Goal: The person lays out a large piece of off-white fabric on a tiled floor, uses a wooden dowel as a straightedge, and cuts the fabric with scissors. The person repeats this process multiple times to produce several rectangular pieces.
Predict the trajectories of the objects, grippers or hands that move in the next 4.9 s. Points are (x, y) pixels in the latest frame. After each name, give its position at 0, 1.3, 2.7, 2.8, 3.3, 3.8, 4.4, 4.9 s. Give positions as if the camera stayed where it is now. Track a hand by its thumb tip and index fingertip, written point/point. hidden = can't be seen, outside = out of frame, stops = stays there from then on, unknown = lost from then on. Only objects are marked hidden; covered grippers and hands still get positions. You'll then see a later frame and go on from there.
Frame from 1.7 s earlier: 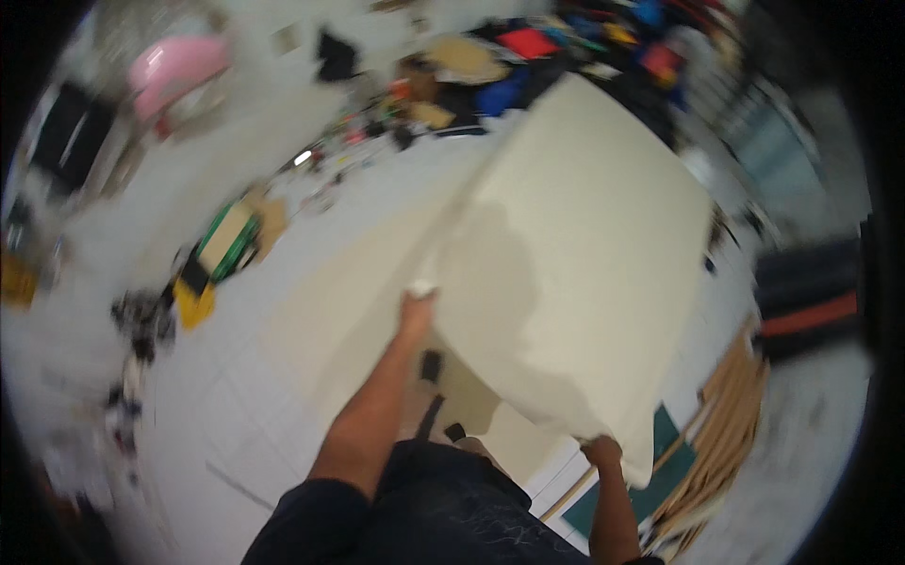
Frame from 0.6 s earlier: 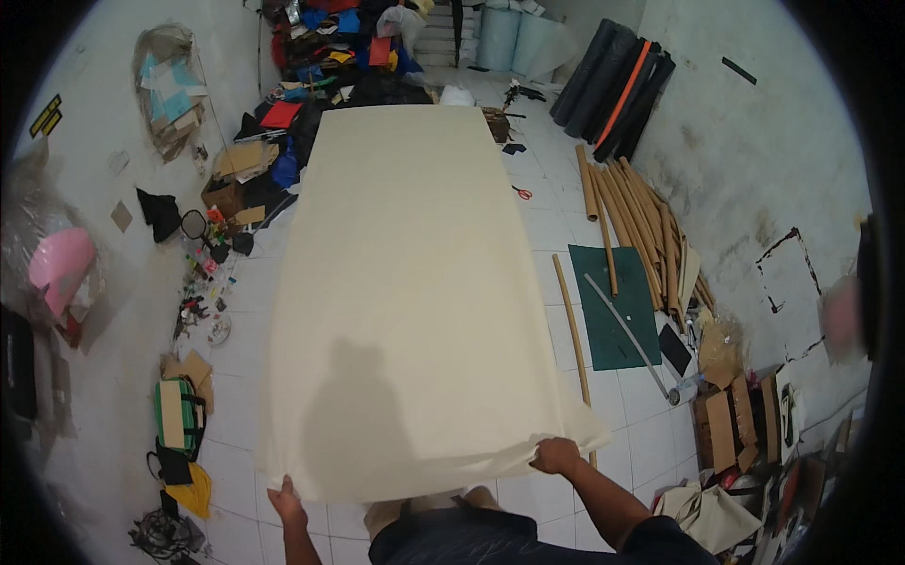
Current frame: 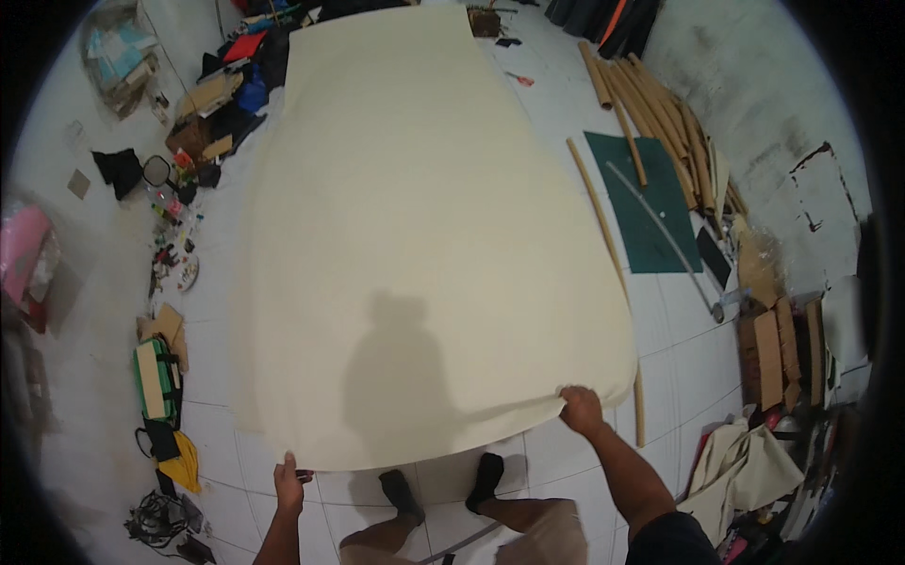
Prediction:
large off-white fabric sheet: (417, 240) (360, 300) (355, 304) (353, 308) (386, 269) (383, 261) (409, 262) (399, 289)
left hand: (290, 454)/(297, 458) (246, 448)/(238, 447) (241, 453)/(236, 448) (225, 444)/(219, 441) (298, 411)/(306, 404) (303, 399)/(300, 397) (319, 398)/(318, 399) (344, 398)/(355, 402)
right hand: (561, 405)/(563, 399) (597, 369)/(599, 365) (627, 370)/(629, 366) (615, 370)/(618, 365) (552, 385)/(555, 377) (554, 376)/(558, 365) (571, 378)/(577, 365) (461, 405)/(471, 395)

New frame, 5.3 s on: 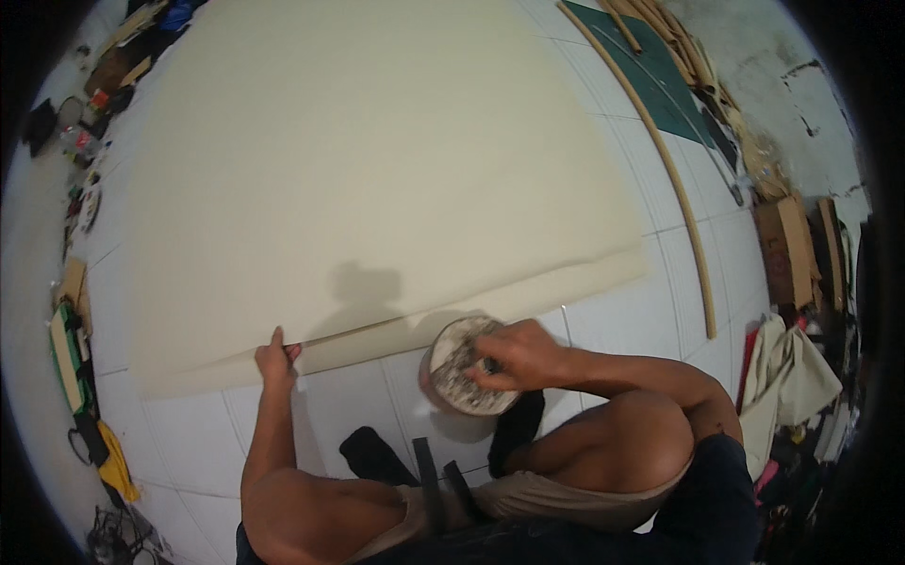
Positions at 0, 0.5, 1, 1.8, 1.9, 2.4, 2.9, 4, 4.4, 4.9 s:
large off-white fabric sheet: (371, 148) (384, 144) (414, 136) (424, 144) (422, 146) (418, 154) (423, 159) (293, 200) (330, 92) (330, 92)
round orange tin can weight: (467, 366) (475, 404) stops
left hand: (277, 326)/(281, 337) (273, 333)/(270, 351) (262, 360)/(259, 378) (264, 364)/(262, 382) (266, 362)/(264, 381) (269, 361)/(266, 378) (270, 359)/(268, 375) (219, 390)/(226, 399) (292, 355)/(267, 340) (354, 371)/(351, 348)
right hand: (472, 375)/(495, 360) (469, 413)/(472, 382) (618, 272)/(621, 273) (631, 260)/(634, 264) (632, 262)/(636, 265) (633, 262)/(637, 266) (638, 263)/(644, 265) (550, 296)/(554, 278) stops

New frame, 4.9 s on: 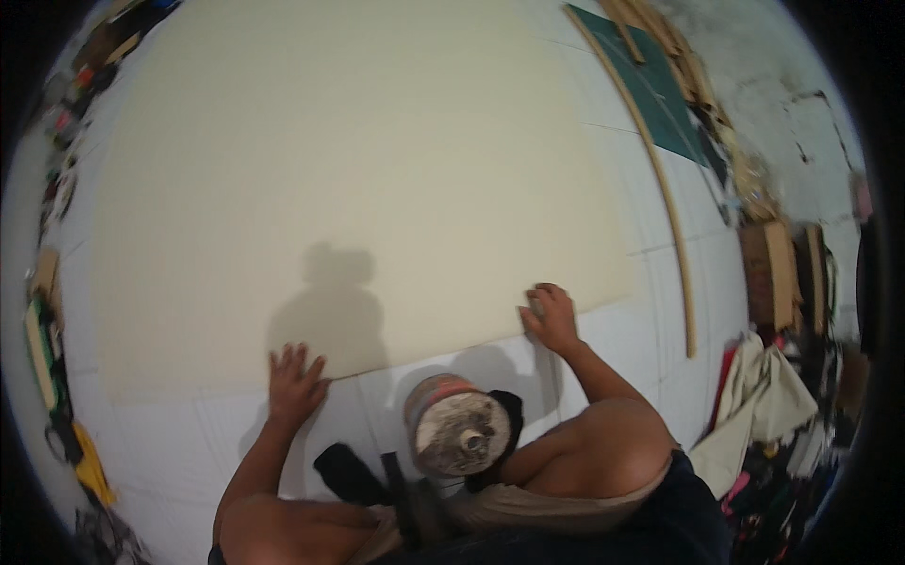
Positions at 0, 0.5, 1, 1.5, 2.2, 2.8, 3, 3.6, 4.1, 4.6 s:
round orange tin can weight: (457, 427) (457, 427) (457, 427) (434, 425) (438, 307) (428, 298) stops
left hand: (323, 384)/(319, 361) (303, 390)/(303, 364) (316, 389)/(309, 365) (324, 380)/(320, 351) (328, 389)/(323, 356) (431, 559)/(402, 506) outside/(287, 545) (757, 247)/(711, 242) outside (647, 17)/(637, 27)
right hand: (526, 309)/(533, 293) (609, 276)/(618, 273) (603, 275)/(613, 270) (460, 447)/(451, 433) (440, 314)/(460, 298) (667, 489)/(658, 480) (691, 507)/(682, 511) (789, 247)/(784, 255) (781, 273)/(778, 274) (742, 76)/(745, 81)

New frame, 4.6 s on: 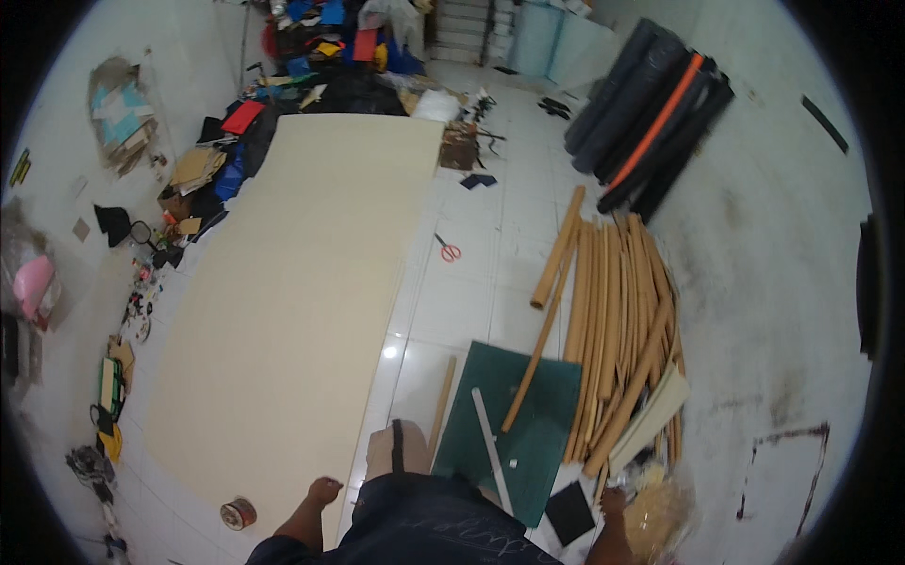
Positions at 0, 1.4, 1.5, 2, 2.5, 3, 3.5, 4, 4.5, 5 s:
large off-white fabric sheet: (290, 304) (290, 304) (290, 304) (338, 221) (343, 219) (340, 245) (347, 250) (345, 255) (314, 295) (314, 295)
left hand: (338, 487)/(332, 488) (418, 265)/(410, 268) (413, 275)/(403, 276) (390, 300)/(380, 300) (387, 293)/(378, 287) (372, 297)/(361, 292) (379, 344)/(363, 338) (378, 345)/(364, 341) (378, 342)/(364, 341) (393, 394)/(393, 409)
right hand: (590, 488)/(594, 492) (452, 221)/(455, 227) (434, 240)/(437, 245) (401, 217)/(413, 217) (380, 210)/(384, 217) (373, 220)/(377, 224) (404, 221)/(410, 223) (405, 223)/(411, 224) (391, 264)/(381, 261) (401, 277)/(389, 274)

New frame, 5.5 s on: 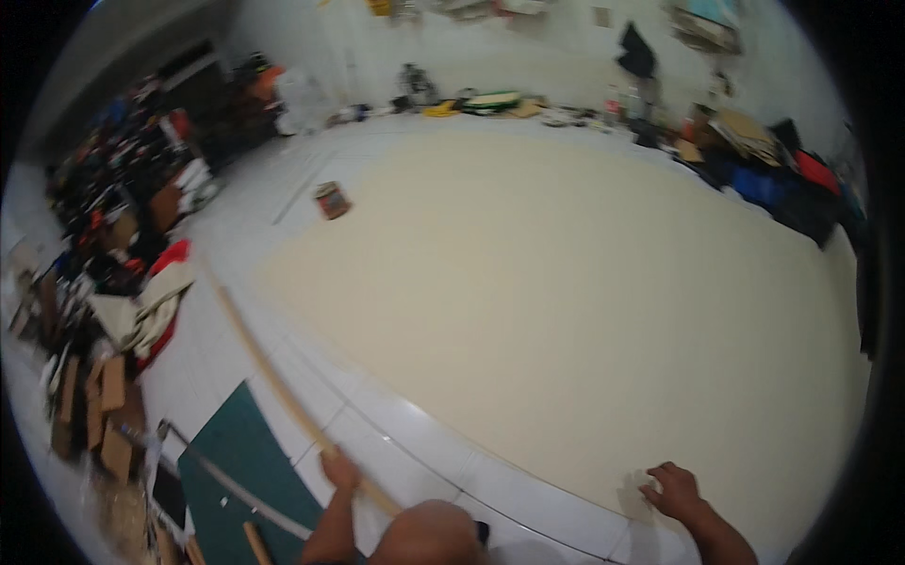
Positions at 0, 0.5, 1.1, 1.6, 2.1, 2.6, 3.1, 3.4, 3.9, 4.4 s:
long tan dowel: (286, 395) (446, 255) (514, 299) (668, 300) (687, 299) (469, 346) (374, 407) (332, 416) (373, 425) (373, 425)
left hand: (341, 446)/(337, 452) (510, 399)/(514, 391) (458, 382)/(430, 363) (459, 384)/(433, 363) (461, 389)/(435, 370) (446, 391)/(427, 378) (402, 428)/(380, 425) (335, 404)/(318, 402) (530, 430)/(555, 409) (608, 521)/(627, 511)
right hand: (640, 496)/(648, 478) (542, 423)/(560, 395) (565, 392)/(571, 372) (675, 444)/(690, 428) (675, 459)/(693, 446) (592, 482)/(594, 455) (498, 507)/(494, 488) (666, 535)/(671, 525) outside outside

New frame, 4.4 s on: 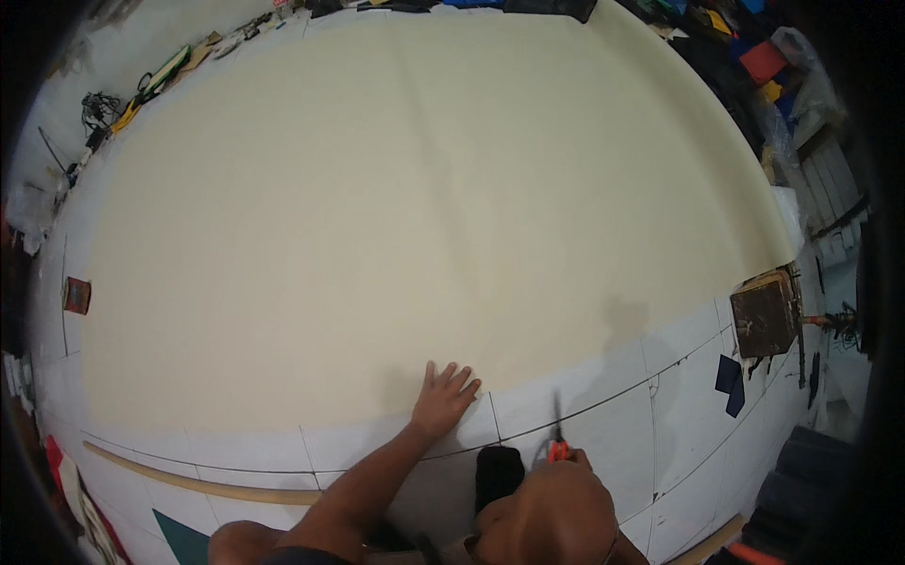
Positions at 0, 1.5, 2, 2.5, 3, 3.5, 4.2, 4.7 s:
large off-white fabric sheet: (417, 198) (446, 245) (446, 235) (447, 230) (449, 221) (443, 210) (437, 198) (433, 197)
orange-handled scissors: (559, 438) (502, 422) (501, 393) (498, 359) (494, 329) (486, 288) (468, 253) (458, 203)
left hand: (468, 403)/(478, 382) (474, 395)/(476, 393) (472, 404)/(475, 390) (471, 416)/(473, 392) (471, 415)/(476, 390) (470, 421)/(473, 391) (485, 420)/(486, 386) (480, 422)/(486, 386)
right hand: (550, 460)/(562, 456) (489, 436)/(491, 446) (482, 406)/(488, 420) (475, 373)/(476, 388) (469, 343)/(475, 364) (462, 300)/(469, 336) (451, 283)/(462, 308) (439, 239)/(456, 273)

